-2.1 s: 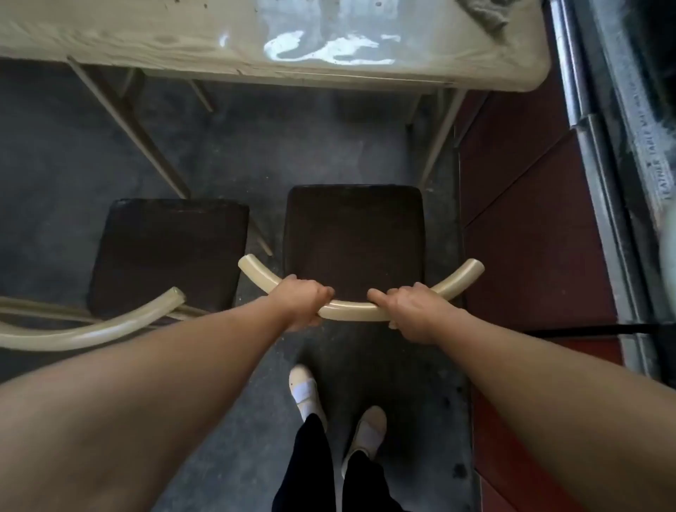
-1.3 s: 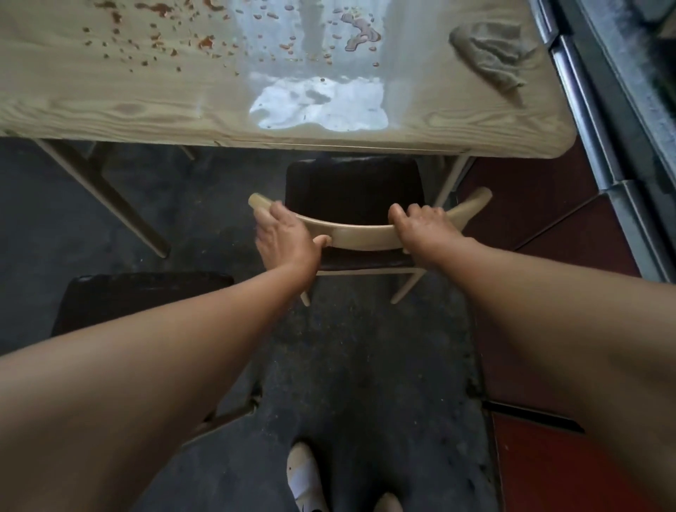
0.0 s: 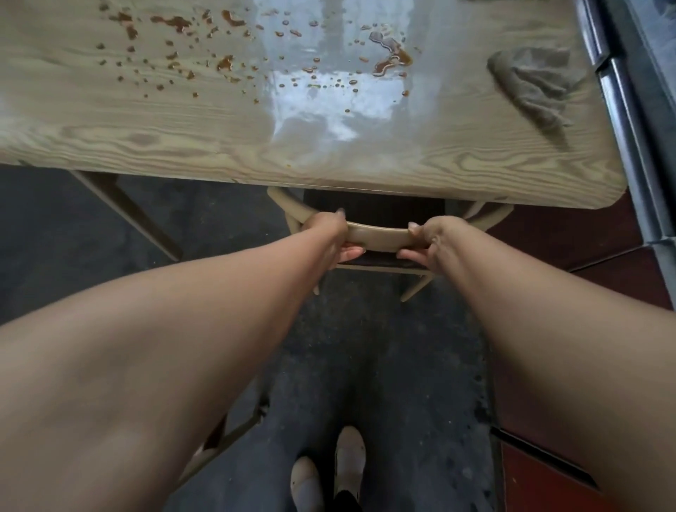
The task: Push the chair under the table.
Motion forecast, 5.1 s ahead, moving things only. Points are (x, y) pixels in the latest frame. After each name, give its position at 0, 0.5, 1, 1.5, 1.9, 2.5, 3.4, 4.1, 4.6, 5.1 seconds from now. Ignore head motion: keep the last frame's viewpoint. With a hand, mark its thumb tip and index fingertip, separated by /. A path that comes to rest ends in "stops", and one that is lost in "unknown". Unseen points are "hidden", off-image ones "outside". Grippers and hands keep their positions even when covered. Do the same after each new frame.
wooden chair with dark seat: (378, 233) (364, 233) stops
wooden chair with dark seat: (220, 441) (220, 441) (220, 441) (11, 472) (32, 451) (87, 332) (130, 207) (152, 205) (158, 220) (156, 224)
left hand: (342, 208)/(342, 231) (311, 237)/(317, 262) (94, 383)/(116, 394) outside outside outside (16, 178)/(42, 197) (10, 176)/(33, 193) (1, 186)/(32, 214) outside/(7, 202)
right hand: (406, 233)/(417, 238) (378, 241)/(402, 256) (142, 398)/(163, 395) outside outside outside/(26, 406) (56, 191)/(73, 208) (69, 197)/(83, 213) (77, 193)/(64, 229) (44, 196)/(45, 219)

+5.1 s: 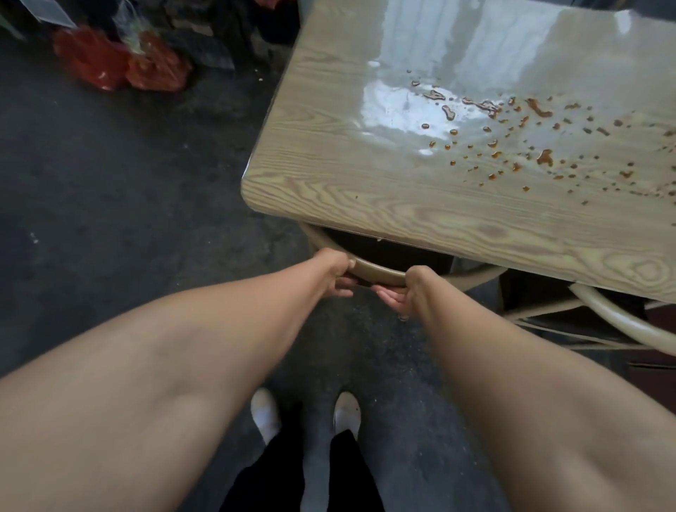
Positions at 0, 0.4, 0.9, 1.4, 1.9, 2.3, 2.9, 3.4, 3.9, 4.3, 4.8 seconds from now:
wooden chair with dark seat: (382, 269) (362, 274) (362, 274) hidden hidden hidden hidden hidden hidden hidden hidden
left hand: (350, 267)/(355, 268) (314, 234)/(316, 237) (198, 92)/(204, 100) outside outside outside outside outside outside outside outside
right hand: (410, 276)/(387, 288) (361, 233)/(367, 253) (255, 113)/(254, 122) outside outside outside outside outside outside outside outside

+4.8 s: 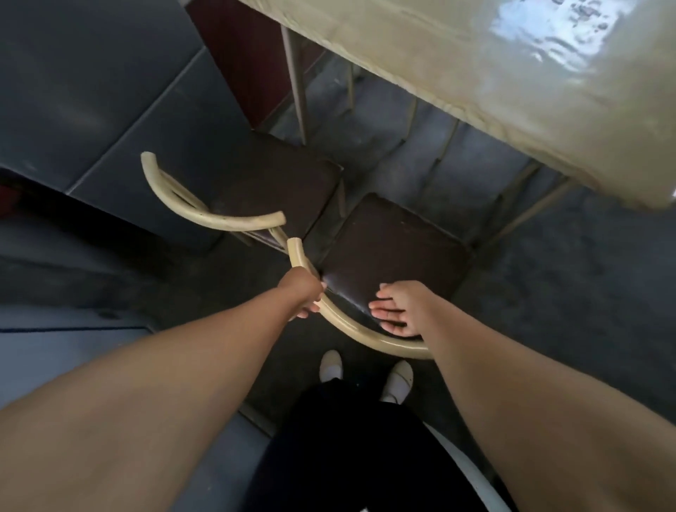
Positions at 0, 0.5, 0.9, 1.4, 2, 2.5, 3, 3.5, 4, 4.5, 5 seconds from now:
wooden chair with dark seat: (380, 280) (381, 281) (380, 281) (398, 250) (439, 195) (452, 191) (453, 178) (465, 175) stops
wooden chair with dark seat: (259, 192) (259, 192) (259, 192) (259, 192) (259, 192) (259, 192) (259, 192) (259, 192) (259, 192) (240, 186) (244, 179)
left hand: (321, 281)/(319, 287) (324, 287)/(309, 289) (335, 294)/(329, 298) (365, 244)/(356, 249) (430, 158)/(417, 166) (454, 133)/(447, 140) (434, 123)/(432, 132) (334, 106)/(338, 115) (204, 149)/(209, 153) (155, 184)/(150, 191) (178, 177)/(178, 185)
right hand: (382, 297)/(373, 295) (366, 323)/(357, 336) (364, 317)/(367, 330) (398, 265)/(406, 282) (464, 173)/(469, 192) (487, 154)/(488, 168) (484, 146)/(477, 154) (396, 119)/(389, 126) (249, 165)/(253, 175) (191, 198)/(210, 214) (206, 188)/(212, 203)

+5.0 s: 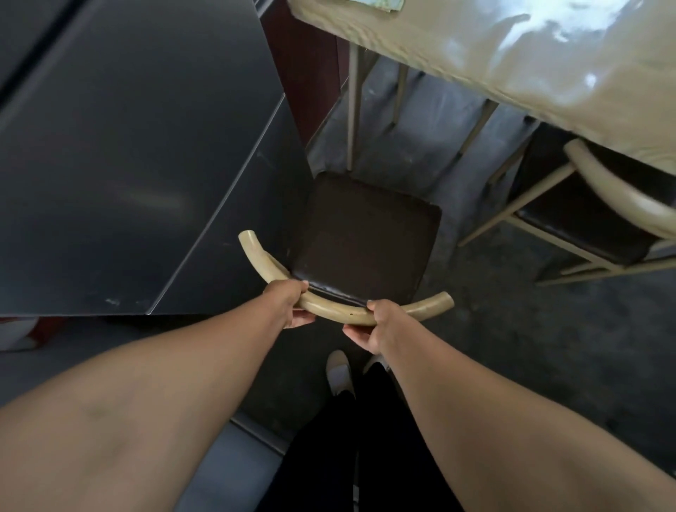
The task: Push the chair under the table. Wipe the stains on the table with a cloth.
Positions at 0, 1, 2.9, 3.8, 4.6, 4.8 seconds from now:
wooden chair with dark seat: (357, 257) (413, 137) (445, 60) hidden hidden hidden
left hand: (311, 287)/(307, 294) (385, 114)/(365, 126) (386, 26)/(374, 34) outside outside outside
right hand: (356, 302)/(359, 315) (431, 128)/(434, 152) (469, 12)/(460, 17) outside outside outside

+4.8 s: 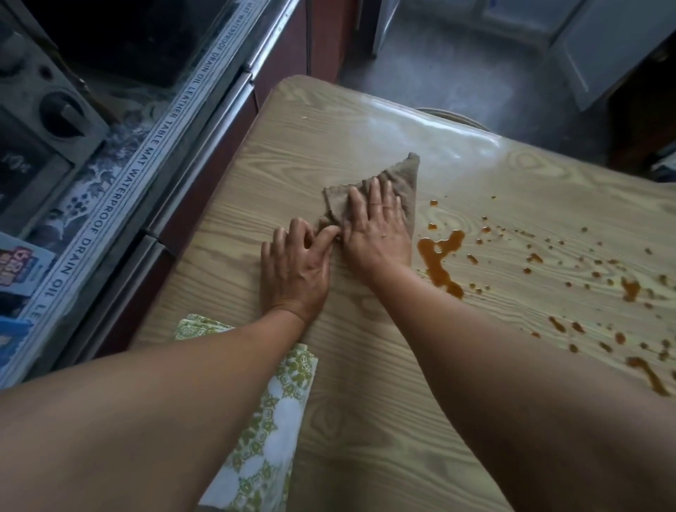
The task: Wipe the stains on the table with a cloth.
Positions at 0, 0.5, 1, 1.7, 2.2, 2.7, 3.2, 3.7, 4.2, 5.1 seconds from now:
brown cloth: (375, 201) (416, 203) (412, 287) (464, 207) (491, 214) (460, 272) (448, 288) (443, 307) (451, 328) (521, 306)
left hand: (326, 246)/(330, 230) (330, 244)/(335, 224) (369, 247)/(371, 221) (423, 216)/(408, 217) (425, 217)/(414, 216) (424, 219)/(414, 216) (418, 220)/(411, 216) (414, 221)/(407, 214) (424, 225)/(413, 217) (430, 227)/(415, 222)
right hand: (346, 213)/(358, 181) (384, 212)/(406, 177) (380, 320)/(396, 270) (440, 223)/(457, 187) (460, 215)/(496, 190) (428, 288)/(462, 247) (456, 275)/(475, 253) (418, 304)/(456, 275) (433, 345)/(441, 294) (509, 312)/(515, 267)

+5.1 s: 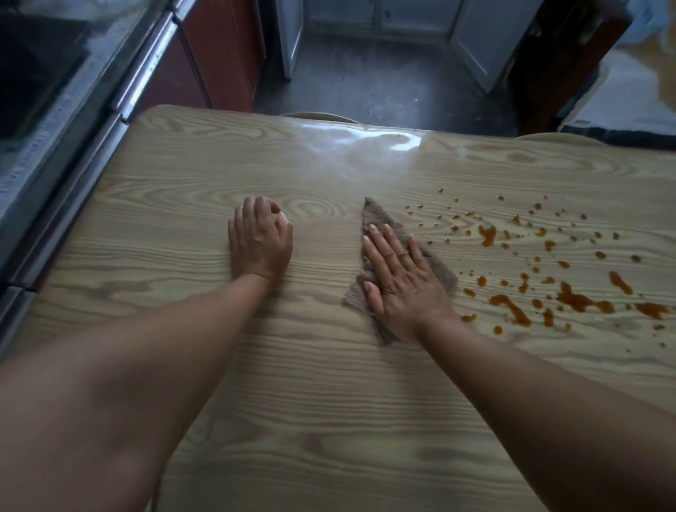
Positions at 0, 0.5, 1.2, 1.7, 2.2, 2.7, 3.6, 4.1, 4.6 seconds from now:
brown cloth: (396, 272) (395, 224) (445, 249) (434, 306) (473, 272) (487, 230) (523, 291) (550, 290) (554, 245)
left hand: (278, 216)/(273, 216) (300, 227)/(295, 220) (303, 227)/(297, 220) (322, 233)/(310, 228) (405, 227)/(394, 231) (410, 231)/(397, 231) (419, 237)/(403, 233) (420, 238)/(405, 233) (492, 232)/(477, 230)
right hand: (367, 279)/(370, 236) (368, 227)/(379, 190) (419, 229)/(459, 208) (400, 310)/(419, 264) (445, 278)/(448, 234) (460, 224)/(482, 189) (495, 294)/(504, 251) (525, 303)/(511, 259) (531, 246)/(526, 206)

